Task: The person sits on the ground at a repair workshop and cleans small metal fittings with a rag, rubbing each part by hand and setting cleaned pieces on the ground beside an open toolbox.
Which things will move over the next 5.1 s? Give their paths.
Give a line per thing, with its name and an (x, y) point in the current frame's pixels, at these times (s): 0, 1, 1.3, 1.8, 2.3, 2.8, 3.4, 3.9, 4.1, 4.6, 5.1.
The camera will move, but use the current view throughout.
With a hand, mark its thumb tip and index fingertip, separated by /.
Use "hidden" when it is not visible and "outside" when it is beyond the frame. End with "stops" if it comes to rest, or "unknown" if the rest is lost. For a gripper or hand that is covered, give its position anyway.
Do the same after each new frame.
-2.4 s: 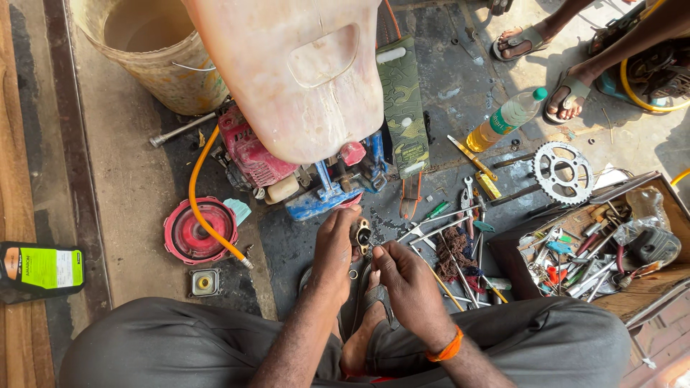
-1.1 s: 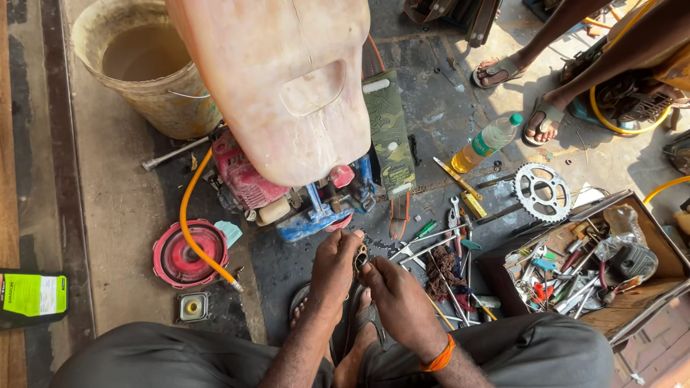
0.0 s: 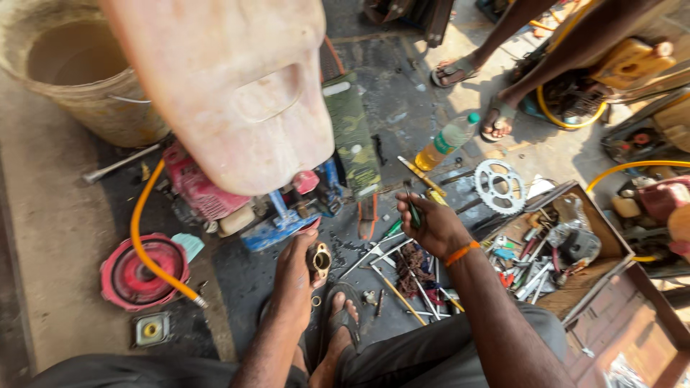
brass flanged pump fitting: (319, 261) (316, 256) (267, 248) (263, 245) (308, 243) (328, 266) (354, 273) (353, 279) (363, 282) (353, 277) (335, 276)
brown, navy and red rag: (415, 272) (415, 272) (415, 272) (415, 272) (415, 272) (418, 266) (432, 271) (372, 290) (375, 337) (386, 283) (391, 291)
small green-handled screwdriver: (413, 211) (323, 273) (298, 251) (342, 278) (375, 298) (401, 313) (401, 313) hidden hidden hidden hidden
left hand: (309, 231)/(319, 233) (308, 231)/(312, 247) (251, 223)/(263, 236) (248, 219)/(260, 230) (295, 230)/(315, 230) (323, 238)/(334, 254) (351, 240)/(357, 265) (377, 266)/(359, 286) (394, 275)/(363, 284) (370, 273)/(354, 280) (329, 236)/(332, 265)
right hand: (410, 200)/(397, 203) (317, 276)/(318, 262) (312, 252)/(300, 255) (259, 268)/(266, 257) (374, 290)/(377, 290) (412, 239)/(419, 237) (446, 260)/(438, 244) (383, 329)/(370, 309) (383, 326)/(369, 310) (376, 319)/(370, 305) (424, 295)/(402, 276)

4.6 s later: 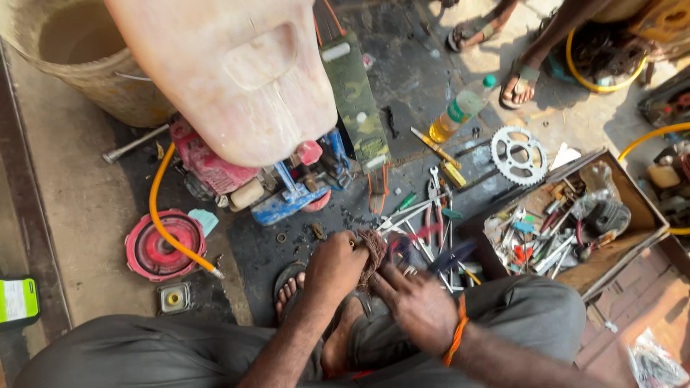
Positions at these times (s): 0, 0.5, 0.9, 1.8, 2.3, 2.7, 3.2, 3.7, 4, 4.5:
brass flanged pump fitting: (356, 246) (335, 243) (353, 257) (341, 248) (348, 243) (347, 245) (346, 247) (345, 250) (350, 250) hidden
brown, navy and red rag: (394, 254) (396, 263) (368, 271) (356, 237) (373, 243) (365, 296) (354, 256) (378, 253) (381, 313) (351, 263)
left hand: (373, 241)/(358, 249) (328, 203)/(332, 233) (349, 221)/(354, 250) (357, 226)/(360, 250) (359, 226)/(359, 255) (339, 214)/(350, 234) (353, 223)/(349, 234) (366, 232)/(360, 245) (353, 220)/(364, 233) (334, 227)/(368, 236)
right hand: (379, 287)/(374, 273) (427, 262)/(406, 244) (361, 274)/(370, 256) (351, 285)/(351, 244) (370, 286)/(352, 259) (388, 287)/(383, 288) (349, 277)/(350, 242) (361, 299)/(353, 285) (405, 265)/(393, 269) (345, 283)/(352, 257)

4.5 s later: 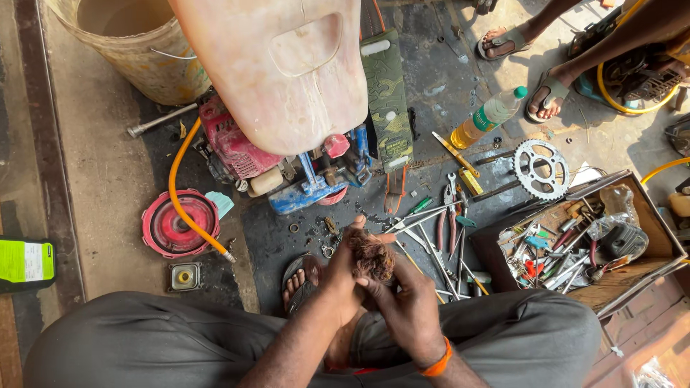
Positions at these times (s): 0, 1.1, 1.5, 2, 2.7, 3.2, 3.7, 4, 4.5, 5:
brown, navy and red rag: (372, 260) (382, 255) (435, 269) (424, 280) (403, 288) (437, 290) (430, 257) (391, 253) (395, 268) (409, 279)
left hand: (359, 222)/(391, 234) (384, 236)/(399, 237) (388, 237)/(407, 238) (369, 222)/(393, 247) (390, 232)/(381, 249) (377, 219)/(392, 242) (388, 231)/(405, 238) (380, 231)/(387, 245) (387, 237)/(388, 249) (398, 230)/(398, 238)
right hand: (366, 279)/(375, 254) (393, 266)/(392, 245) (461, 244)/(436, 235) (447, 249)/(423, 254) (398, 264)/(397, 261) (458, 239)/(443, 244) (430, 253)/(427, 249) (389, 285)/(387, 257) (392, 299)/(390, 273) (420, 262)/(416, 247)

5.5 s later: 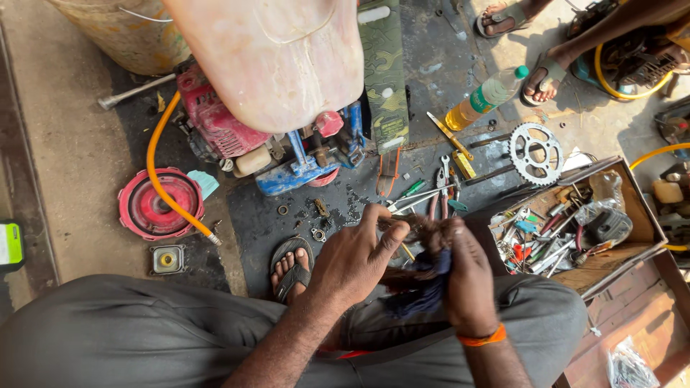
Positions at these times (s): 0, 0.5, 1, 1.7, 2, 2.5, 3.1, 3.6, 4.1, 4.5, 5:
brass flanged pump fitting: (388, 224) (389, 253) (393, 275) (398, 305) (393, 297) (383, 298) (391, 296) (398, 305) (404, 252) stops
brown, navy and red rag: (423, 272) (391, 294) (389, 286) (422, 319) (433, 295) (397, 312) (406, 309) (425, 322) (420, 260) (461, 249) (426, 268)
left hand: (402, 228)/(386, 217) (417, 255)/(386, 217) (405, 239)/(391, 250) (421, 255)/(408, 283) (418, 246)/(405, 245) (420, 269)/(416, 268) (420, 255)/(420, 268) (418, 256)/(424, 287) (405, 261)/(397, 243) (403, 255)/(400, 237) (419, 261)/(410, 240)
right hand: (432, 234)/(412, 230) (390, 267)/(383, 256) (401, 296)/(396, 275) (434, 270)/(425, 273) (436, 278)/(434, 263) (406, 299)/(397, 290) (417, 282)/(408, 268) (425, 287)/(410, 276) (446, 249)/(431, 245) (496, 236)/(470, 233) (430, 248)/(429, 248)

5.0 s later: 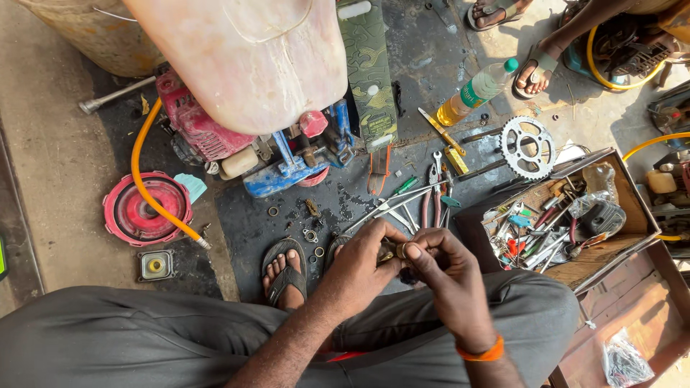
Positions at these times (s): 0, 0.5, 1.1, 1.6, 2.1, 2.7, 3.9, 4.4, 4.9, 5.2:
brass flanged pump fitting: (394, 250) (390, 266) (400, 255) (394, 247) (384, 253) (400, 248) hidden hidden hidden (366, 242)
brown, navy and red rag: (414, 269) (413, 290) (452, 281) (427, 278) (407, 248) (437, 249) hidden hidden hidden (452, 263)
left hand: (406, 262)/(397, 241) (411, 279)/(392, 257) (420, 268)/(396, 245) (409, 258)/(386, 240) (394, 263)/(380, 237) (413, 261)/(394, 240) (408, 222)/(400, 220) (396, 217)/(390, 223) (387, 201)/(400, 218) (354, 217)/(391, 229)
right hand: (417, 249)/(416, 249) (405, 258)/(407, 257) (502, 227)/(477, 231) (439, 252)/(416, 242) (402, 253)/(397, 230) (449, 232)/(422, 214) (478, 223)/(462, 210) (480, 225)/(457, 218) unknown

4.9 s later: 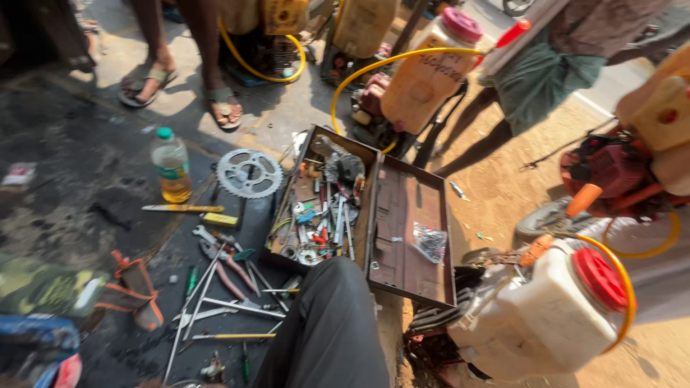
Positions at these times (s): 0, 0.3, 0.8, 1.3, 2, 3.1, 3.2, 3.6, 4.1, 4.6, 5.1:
brown, navy and red rag: hidden outside outside outside (396, 194) hidden hidden (204, 354) outside outside outside
left hand: (128, 355)/(165, 347) outside outside outside (142, 362)/(159, 356) (206, 309)/(202, 313) (173, 326)/(175, 327) outside outside outside outside

